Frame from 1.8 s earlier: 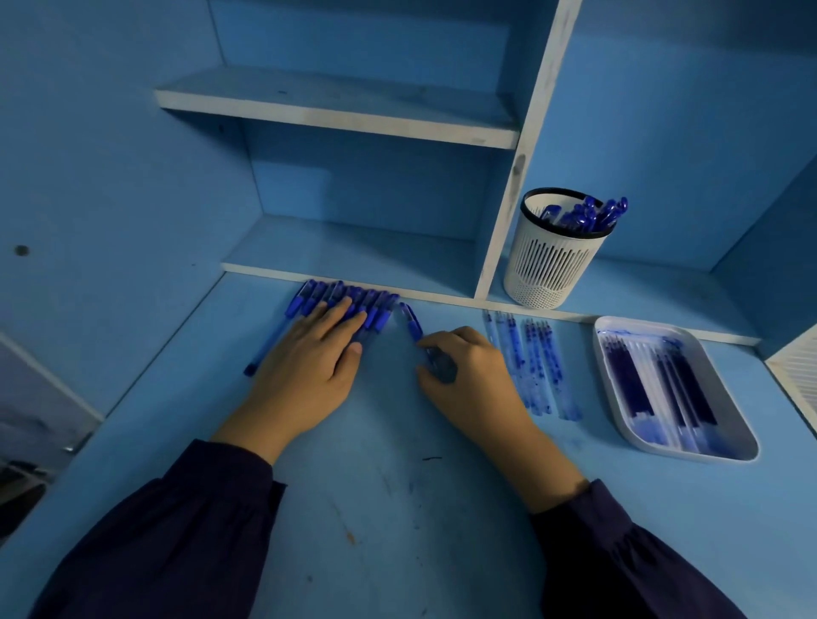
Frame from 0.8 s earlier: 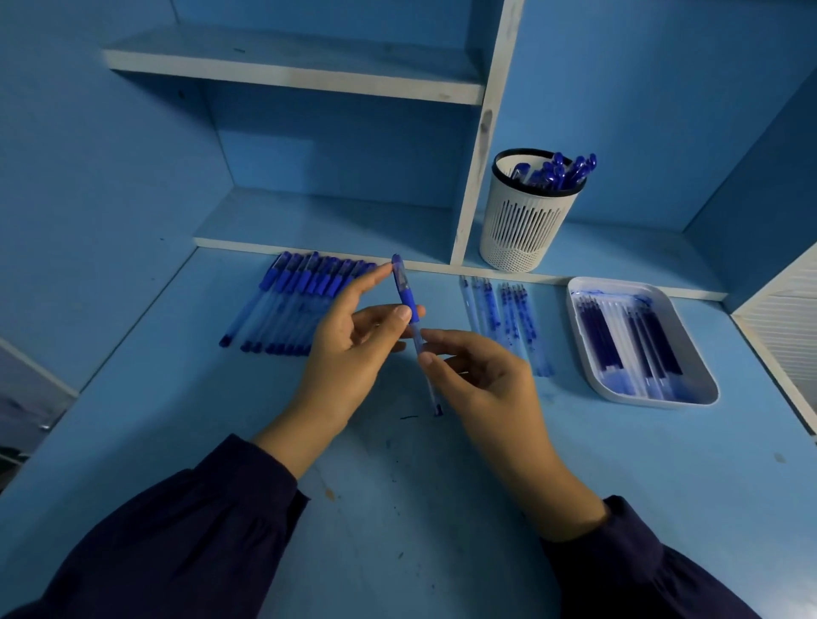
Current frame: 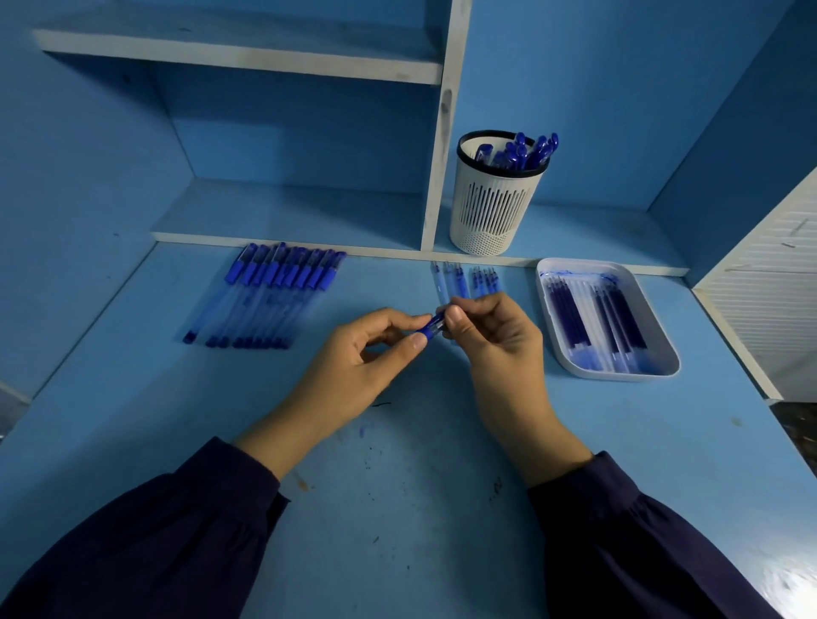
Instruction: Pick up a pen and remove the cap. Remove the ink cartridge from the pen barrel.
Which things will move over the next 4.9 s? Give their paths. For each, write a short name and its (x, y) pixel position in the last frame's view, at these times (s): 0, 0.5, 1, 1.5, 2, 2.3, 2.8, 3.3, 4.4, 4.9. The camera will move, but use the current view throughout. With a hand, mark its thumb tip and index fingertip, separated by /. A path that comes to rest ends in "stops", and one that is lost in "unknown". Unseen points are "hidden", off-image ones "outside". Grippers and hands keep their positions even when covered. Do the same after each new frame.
blue gel pen: (414, 337) (402, 338) (389, 316) (367, 316) (383, 339) (383, 341) (383, 344) (382, 341) (367, 331) (368, 330)
blue pen cap: (437, 323) (439, 318) (459, 282) (414, 336) stops
silver pen tip cone: hidden hidden (417, 289) (408, 293) (421, 335) (420, 335) (419, 338) (421, 333) (443, 320) (430, 346)
left hand: (417, 339)/(431, 323) (413, 335)/(431, 309) (397, 319)/(409, 293) (385, 315)/(388, 295) (395, 337)/(405, 318) (396, 337)/(406, 319) (393, 337)/(404, 320) (392, 334)/(405, 318) (380, 328)/(391, 309) (383, 328)/(392, 310)
right hand: (450, 314)/(454, 314) (450, 313)/(454, 314) (473, 286)/(477, 281) (412, 352)/(423, 339) (421, 323)/(427, 339) (422, 333)/(428, 338) (423, 332)/(429, 338) (421, 336)/(422, 330) (449, 326)/(447, 314) (419, 381)/(415, 365)

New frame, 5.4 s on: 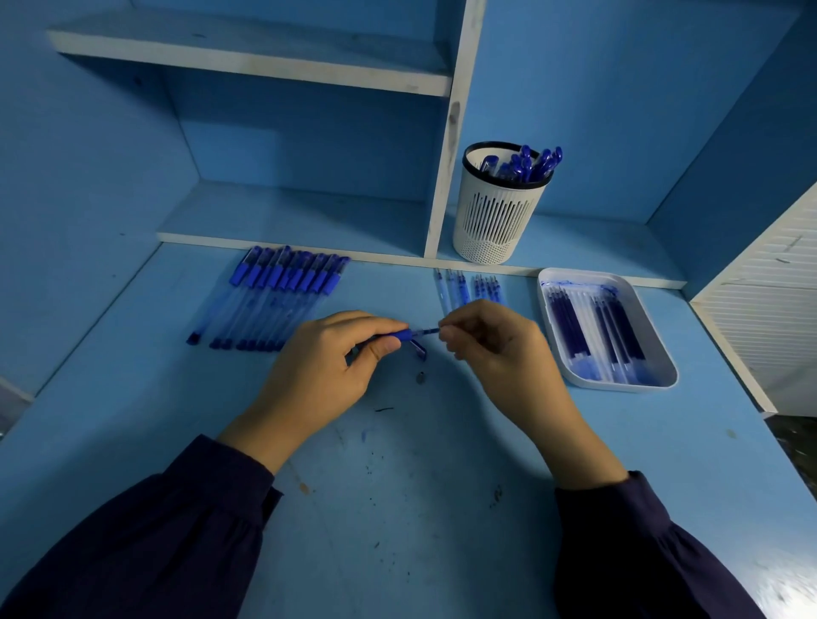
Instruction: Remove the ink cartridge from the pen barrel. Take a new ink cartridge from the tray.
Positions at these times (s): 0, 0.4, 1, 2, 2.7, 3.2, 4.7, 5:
blue gel pen: (377, 341) (375, 333) (366, 304) (391, 306) (435, 299) (437, 303) stops
nearly empty ink cartridge: (430, 331) (437, 309) (451, 285) (438, 294) hidden hidden hidden hidden
full blue ink cartridge: hidden hidden hidden hidden hidden hidden (529, 286) (544, 277)
left hand: (394, 338)/(403, 319) (392, 329)/(397, 311) (368, 310)/(376, 283) (389, 310)/(402, 283) (435, 299)/(449, 277) (439, 304)/(452, 283) (445, 312)/(459, 284) (443, 312)/(456, 282)
right hand: (449, 330)/(444, 330) (471, 309)/(469, 294) (463, 293)/(455, 274) (509, 282)/(500, 278) (593, 328)/(581, 319) (594, 330)/(578, 322) (546, 280)/(552, 277) (551, 277)/(557, 274)

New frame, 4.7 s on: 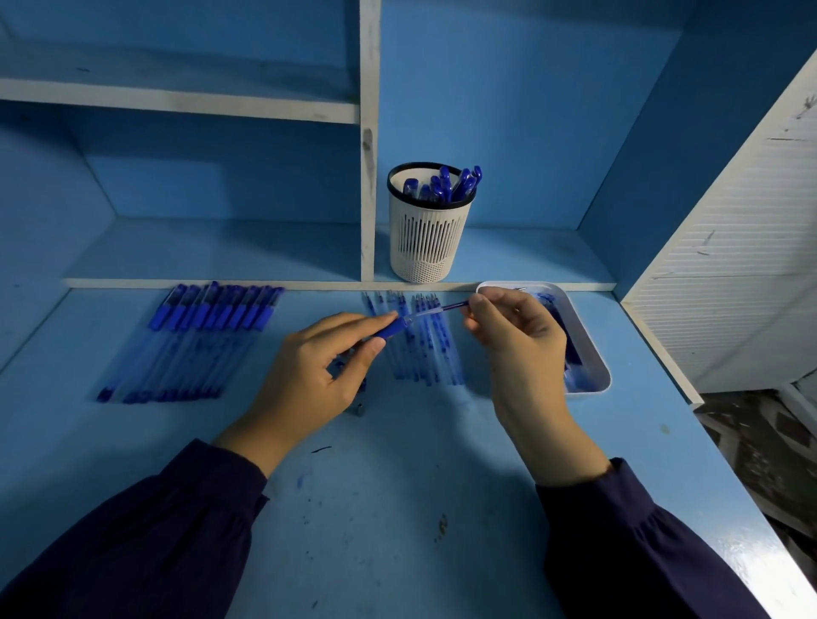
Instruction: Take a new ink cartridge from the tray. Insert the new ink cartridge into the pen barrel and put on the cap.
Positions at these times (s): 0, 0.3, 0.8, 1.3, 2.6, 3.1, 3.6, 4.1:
blue gel pen: (377, 334) (373, 335) (377, 341) (363, 350) (346, 361) stops
silver pen tip cone: (359, 410) (359, 410) (359, 410) (359, 410) (389, 348) (393, 351) (392, 356) (389, 357)
full blue ink cartridge: (460, 305) (471, 297) (433, 315) (401, 336) hidden hidden hidden hidden
left hand: (378, 339)/(390, 309) (376, 339)/(387, 308) (378, 344)/(393, 315) (361, 350)/(377, 325) (343, 355)/(364, 335) (346, 358)/(366, 337) (350, 363)/(370, 339) (350, 364)/(370, 341)
right hand: (476, 298)/(480, 295) (478, 296)/(482, 293) (445, 315)/(452, 300) (415, 335)/(409, 329) (406, 356)/(396, 346) (400, 362)/(396, 348) (404, 351)/(399, 361) (401, 355)/(397, 357)

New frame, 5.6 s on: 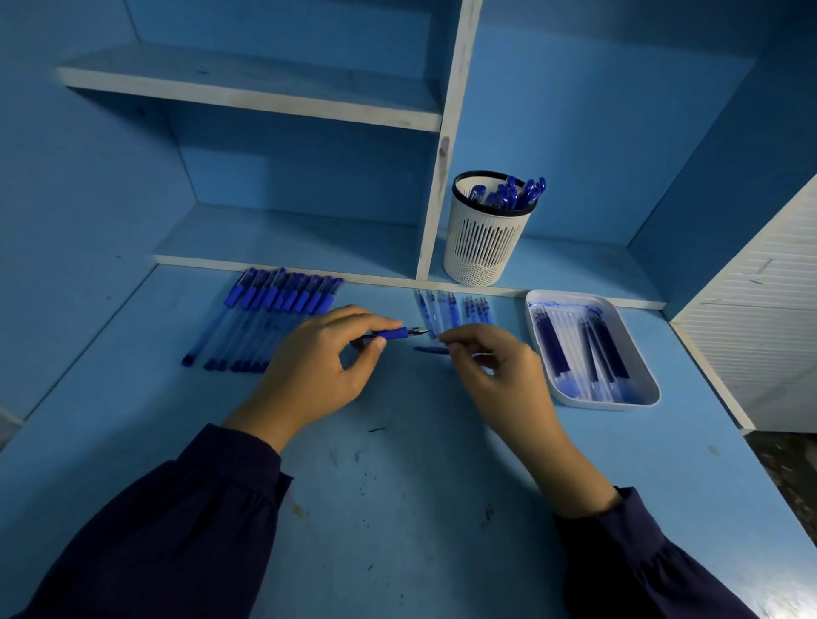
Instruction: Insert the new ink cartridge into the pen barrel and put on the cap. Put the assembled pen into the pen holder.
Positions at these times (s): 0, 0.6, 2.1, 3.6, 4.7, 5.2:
blue gel pen: (379, 336) (398, 347) (640, 74) hidden hidden hidden
blue pen cap: (442, 350) (433, 345) (719, 32) hidden hidden hidden
blue gel pen: (319, 313) (319, 313) (319, 313) (319, 313) (377, 333) (383, 358)
blue pen cap: hidden hidden hidden (330, 286) (362, 274) (363, 293)
left hand: (378, 336)/(397, 322) (393, 346)/(411, 329) (405, 323)/(399, 306) (266, 313)/(268, 285) (341, 310)/(340, 274) (378, 326)/(369, 294)
right hand: (458, 346)/(441, 341) (452, 339)/(441, 333) (718, 48)/(734, 29) (320, 324)/(314, 318) (387, 341)/(384, 322) (399, 375)/(389, 353)

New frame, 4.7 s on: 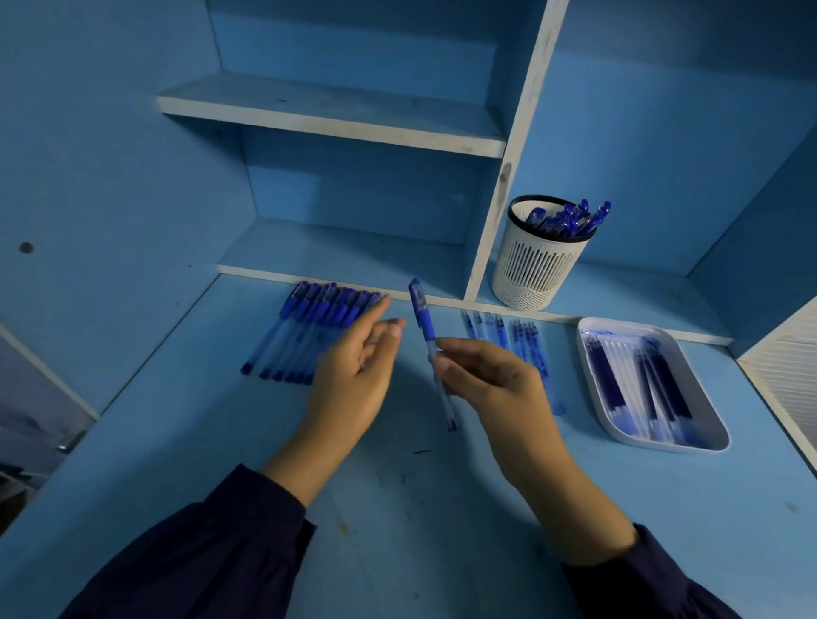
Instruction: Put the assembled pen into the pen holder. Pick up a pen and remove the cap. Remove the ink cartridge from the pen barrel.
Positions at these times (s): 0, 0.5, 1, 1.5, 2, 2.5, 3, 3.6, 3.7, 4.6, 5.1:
blue gel pen: (434, 356) (436, 379) (456, 392) (459, 395) (456, 400) (411, 362) (423, 383) (427, 392) stops
blue pen cap: (417, 295) (421, 315) (480, 377) (495, 381) (522, 350) (457, 383) (469, 407) stops
silver pen tip cone: hidden hidden hidden hidden (491, 379) (456, 348) (470, 381) (470, 390) (470, 391) (472, 390) (468, 395)
left hand: (394, 329)/(395, 294) (434, 349)/(426, 316) (471, 402)/(476, 368) (468, 400)/(482, 370) (463, 399)/(482, 368) (424, 365)/(430, 338) (438, 387)/(451, 362) (430, 391)/(451, 370) (433, 390)/(456, 370) (432, 388)/(450, 377) (436, 395)/(449, 378)
right hand: (439, 363)/(437, 344) (452, 400)/(443, 376) (493, 367)/(491, 357) (500, 365)/(505, 370) (538, 339)/(536, 336) (467, 389)/(469, 383) (478, 366)/(473, 386) (479, 385)/(477, 387) (480, 385)/(477, 386) (469, 394)/(472, 379) (475, 391)/(472, 391)

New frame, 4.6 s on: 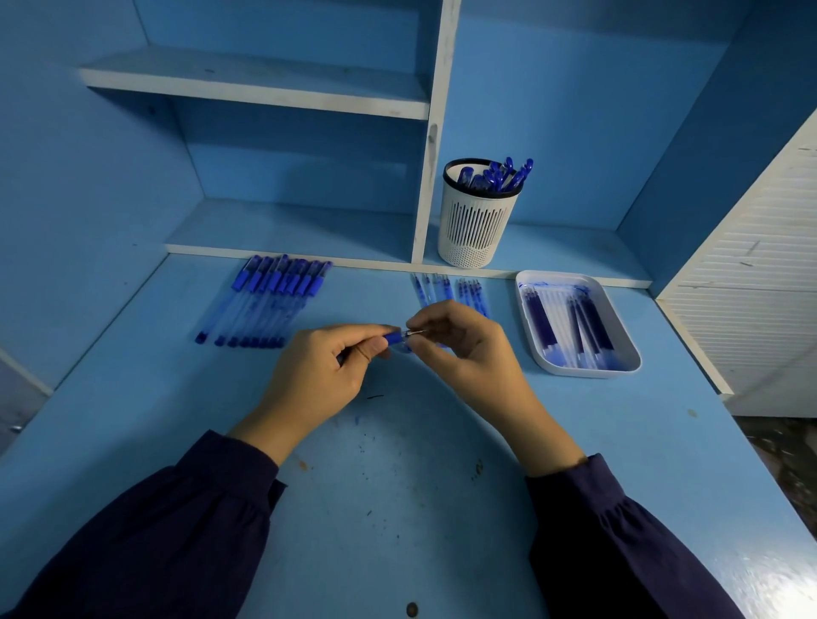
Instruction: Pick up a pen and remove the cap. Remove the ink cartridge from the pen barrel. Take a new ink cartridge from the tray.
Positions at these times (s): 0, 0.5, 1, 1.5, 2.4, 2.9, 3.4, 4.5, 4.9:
blue gel pen: (375, 342) (377, 345) (376, 345) (375, 344) (367, 338) (374, 344) (372, 336) (384, 281) (401, 292)
silver pen tip cone: (412, 333) (409, 338) (408, 340) (413, 340) (410, 360) (408, 370) stops
nearly empty ink cartridge: hidden hidden hidden hidden (404, 329) (406, 338) (437, 306) (425, 304) (427, 305)
left hand: (379, 338)/(394, 327) (382, 343)/(394, 327) (385, 345)/(395, 327) (384, 343)/(392, 328) (375, 336)/(383, 320) (384, 340)/(391, 326) (385, 334)/(388, 318) (379, 284)/(384, 265) (396, 294)/(407, 275)
right hand: (410, 338)/(413, 325) (417, 336)/(415, 336) (411, 338)/(415, 336) (418, 346)/(419, 339) (406, 376)/(405, 368) (416, 338)/(414, 337) (457, 303)/(457, 289) (416, 289)/(411, 277) (492, 276)/(481, 271)

